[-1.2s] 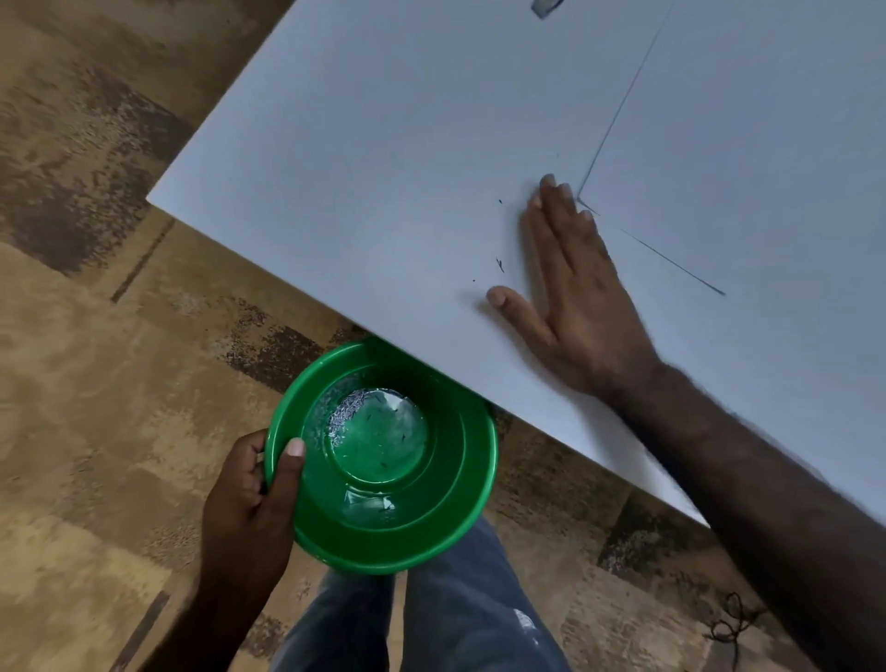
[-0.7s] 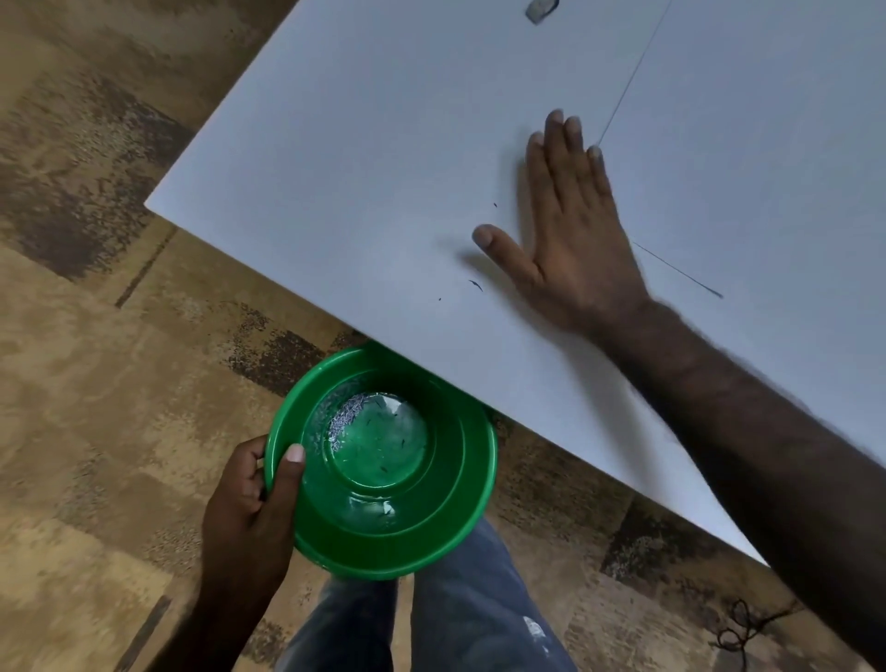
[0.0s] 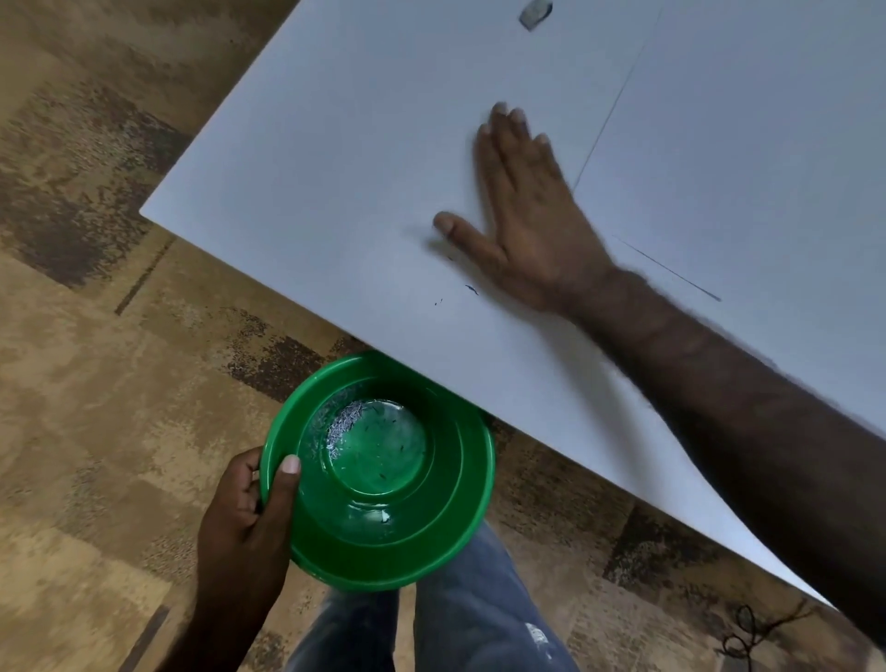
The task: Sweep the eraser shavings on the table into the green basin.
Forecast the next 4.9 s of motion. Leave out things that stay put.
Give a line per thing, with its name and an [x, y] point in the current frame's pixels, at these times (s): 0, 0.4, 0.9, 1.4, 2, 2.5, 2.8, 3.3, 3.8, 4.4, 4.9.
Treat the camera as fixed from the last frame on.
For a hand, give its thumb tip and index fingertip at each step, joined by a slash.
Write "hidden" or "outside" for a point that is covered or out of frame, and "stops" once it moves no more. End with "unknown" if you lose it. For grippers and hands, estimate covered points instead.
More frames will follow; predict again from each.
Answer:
green plastic basin: [378, 470] [376, 465] [372, 467] [368, 468] [373, 473] [375, 475] [370, 471] [365, 467] [376, 457] [380, 453] [386, 450]
dark eraser shavings: [461, 292] [461, 292] [461, 292] [455, 290] [455, 291] [455, 291] [425, 313] hidden hidden hidden hidden
left hand: [286, 461]/[288, 451] [285, 455]/[287, 444] [285, 449]/[284, 448] [277, 459]/[281, 454] [283, 462]/[288, 455] [285, 466]/[291, 459] [277, 465]/[282, 457] [268, 467]/[272, 461] [281, 448]/[285, 449] [287, 446]/[290, 441] [295, 443]/[299, 441]
right hand: [440, 213]/[494, 125] [484, 335]/[524, 247] [493, 328]/[540, 242] [459, 396]/[495, 284] [505, 330]/[570, 237] [467, 326]/[512, 219] [429, 423]/[439, 281] [399, 407]/[392, 262] [416, 330]/[446, 209] [484, 280]/[509, 172] [422, 379]/[417, 257]

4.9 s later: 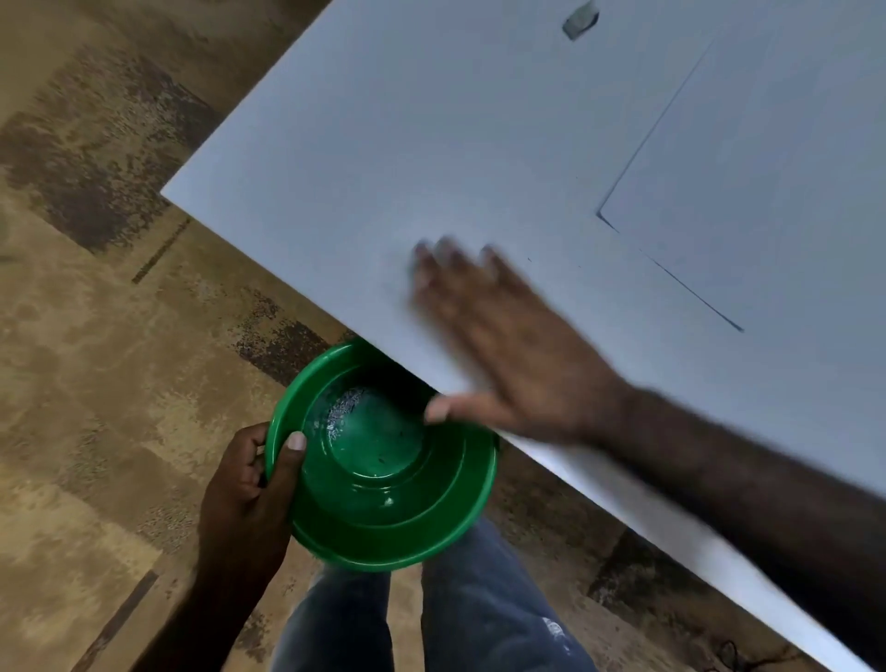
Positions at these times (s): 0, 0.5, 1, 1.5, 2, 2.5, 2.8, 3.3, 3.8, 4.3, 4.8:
green plastic basin: [382, 453] [384, 456] [386, 458] [384, 468] [373, 481] [363, 486] [320, 483] [277, 448] [279, 396] [291, 384] [300, 387]
left hand: [293, 437]/[297, 435] [298, 434]/[303, 430] [298, 445]/[303, 437] [293, 453]/[299, 449] [280, 463]/[287, 459] [272, 475]/[276, 470] [229, 479]/[237, 473] [202, 451]/[211, 451] [226, 415]/[231, 409] [255, 403]/[254, 399] [268, 407]/[265, 401]
right hand: [425, 389]/[434, 265] [399, 520]/[362, 378] [413, 480]/[404, 334] [466, 336]/[502, 219] [430, 401]/[455, 288] [330, 537]/[337, 417] [363, 471]/[381, 385] [326, 436]/[334, 373] [330, 397]/[322, 350] [332, 396]/[328, 343] [331, 400]/[335, 344]

